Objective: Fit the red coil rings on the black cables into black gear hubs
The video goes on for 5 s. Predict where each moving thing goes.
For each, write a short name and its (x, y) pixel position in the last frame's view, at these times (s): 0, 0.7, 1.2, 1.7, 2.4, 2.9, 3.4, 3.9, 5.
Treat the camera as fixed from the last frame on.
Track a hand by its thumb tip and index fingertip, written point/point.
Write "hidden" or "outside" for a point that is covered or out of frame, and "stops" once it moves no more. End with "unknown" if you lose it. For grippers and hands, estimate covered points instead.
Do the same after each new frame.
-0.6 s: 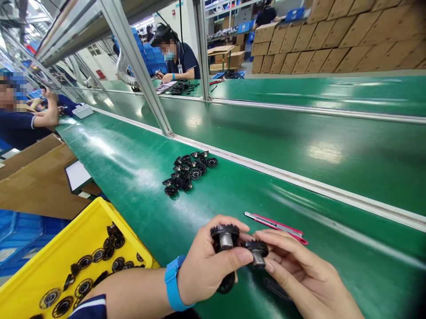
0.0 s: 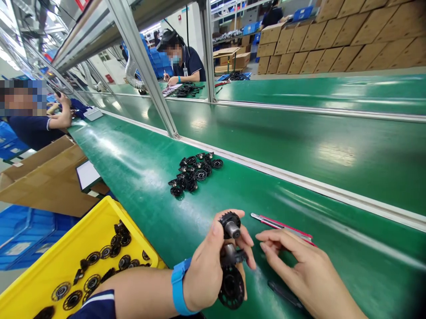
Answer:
black gear hub: (230, 225) (251, 241) (271, 260) (271, 256) (233, 205) stops
black gear hub: (231, 257) (247, 273) (243, 261) (239, 251) (245, 260) (250, 267) (267, 270) (264, 262) (249, 210)
black gear hub: (232, 288) (236, 304) (231, 297) (227, 281) (234, 249) (233, 252) (232, 257) (230, 261) (228, 270)
left hand: (218, 219)/(242, 213) (237, 228)/(264, 241) (253, 252)/(286, 260) (263, 277)/(271, 232) outside/(267, 251) outside/(264, 238) (269, 293)/(266, 267) (272, 295)/(249, 248) (220, 208)/(239, 223)
right hand: (265, 245)/(259, 240) (274, 270)/(274, 244) (270, 278)/(264, 241) (285, 260)/(271, 238) (256, 272)/(255, 269) (263, 269)/(259, 294) (276, 262)/(254, 262) (279, 278)/(268, 282) (250, 278)/(237, 257)

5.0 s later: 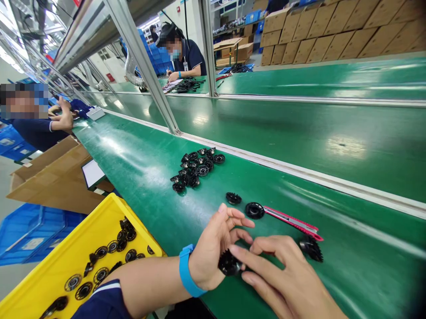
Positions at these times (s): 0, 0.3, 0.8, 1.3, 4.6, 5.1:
black gear hub: (230, 263) (264, 253) (269, 257) (268, 257) hidden hidden
red utility knife: (293, 222) (293, 222) (293, 222) (293, 222) (280, 210) (270, 197)
left hand: (222, 202)/(241, 217) (246, 243)/(255, 235) (254, 239)/(247, 246) (250, 231)/(249, 252) (145, 253)/(142, 244) unknown
right hand: (252, 270)/(239, 250) (275, 255)/(265, 244) (281, 251)/(282, 273) (278, 241)/(284, 292) (290, 220)/(285, 208) (280, 210)/(284, 198)

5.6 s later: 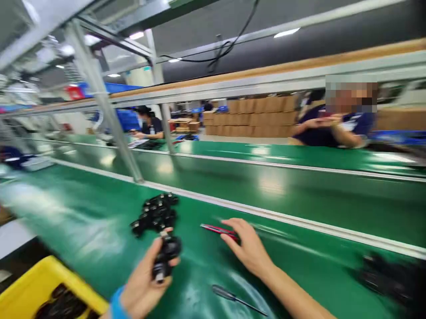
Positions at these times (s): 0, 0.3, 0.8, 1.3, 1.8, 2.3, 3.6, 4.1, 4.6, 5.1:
black gear hub: hidden (197, 245) (199, 251) (206, 262) (200, 251) (204, 254) (201, 226) stops
black gear hub: hidden hidden hidden hidden hidden hidden (201, 254) (206, 251) (215, 245) (209, 242)
black gear hub: (160, 270) (189, 266) hidden hidden hidden (192, 283) (187, 262) (192, 280) (191, 278) (189, 275)
left hand: (166, 240)/(173, 233) (187, 230)/(197, 227) (197, 259)/(200, 237) (207, 281)/(205, 245) (204, 265)/(203, 237) (199, 250)/(208, 245) (203, 273)/(204, 242) (197, 246)/(207, 247) (195, 243)/(204, 247) (190, 241)/(203, 241)
right hand: (220, 236)/(218, 224) (206, 259)/(203, 239) (210, 261)/(209, 248) (210, 257)/(206, 258) (212, 258)/(209, 253) (216, 257)/(212, 249) (211, 257)/(211, 261) (215, 244)/(214, 252) (223, 239)/(224, 241) (220, 262)/(210, 251)

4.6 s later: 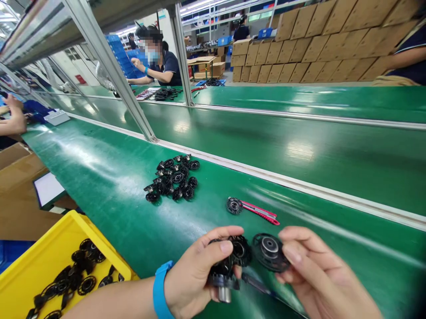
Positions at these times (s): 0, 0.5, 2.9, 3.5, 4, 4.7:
black gear hub: (270, 252) (251, 234) stops
black gear hub: (240, 251) (242, 253) (272, 253) (233, 231) (209, 218) (209, 218)
black gear hub: (224, 284) (222, 286) (237, 282) (236, 273) (254, 272) (246, 264)
black gear hub: hidden hidden (219, 252) (218, 248) (216, 261) (221, 276)
left hand: (233, 241)/(239, 233) (225, 239)/(240, 230) (240, 263)/(238, 240) (226, 244)/(234, 235) (247, 278)/(235, 262) (233, 248)/(248, 270)
right hand: (283, 243)/(278, 239) (265, 260)/(250, 245) (277, 267)/(292, 272) (258, 279)/(246, 259) (270, 278)/(266, 259) (260, 272)/(243, 244)

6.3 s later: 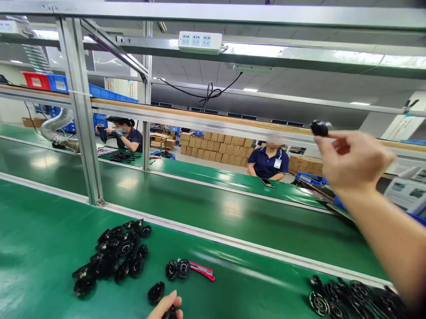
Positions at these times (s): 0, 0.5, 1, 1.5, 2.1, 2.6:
right hand: (315, 140)/(327, 137) (300, 129)/(296, 133) unknown

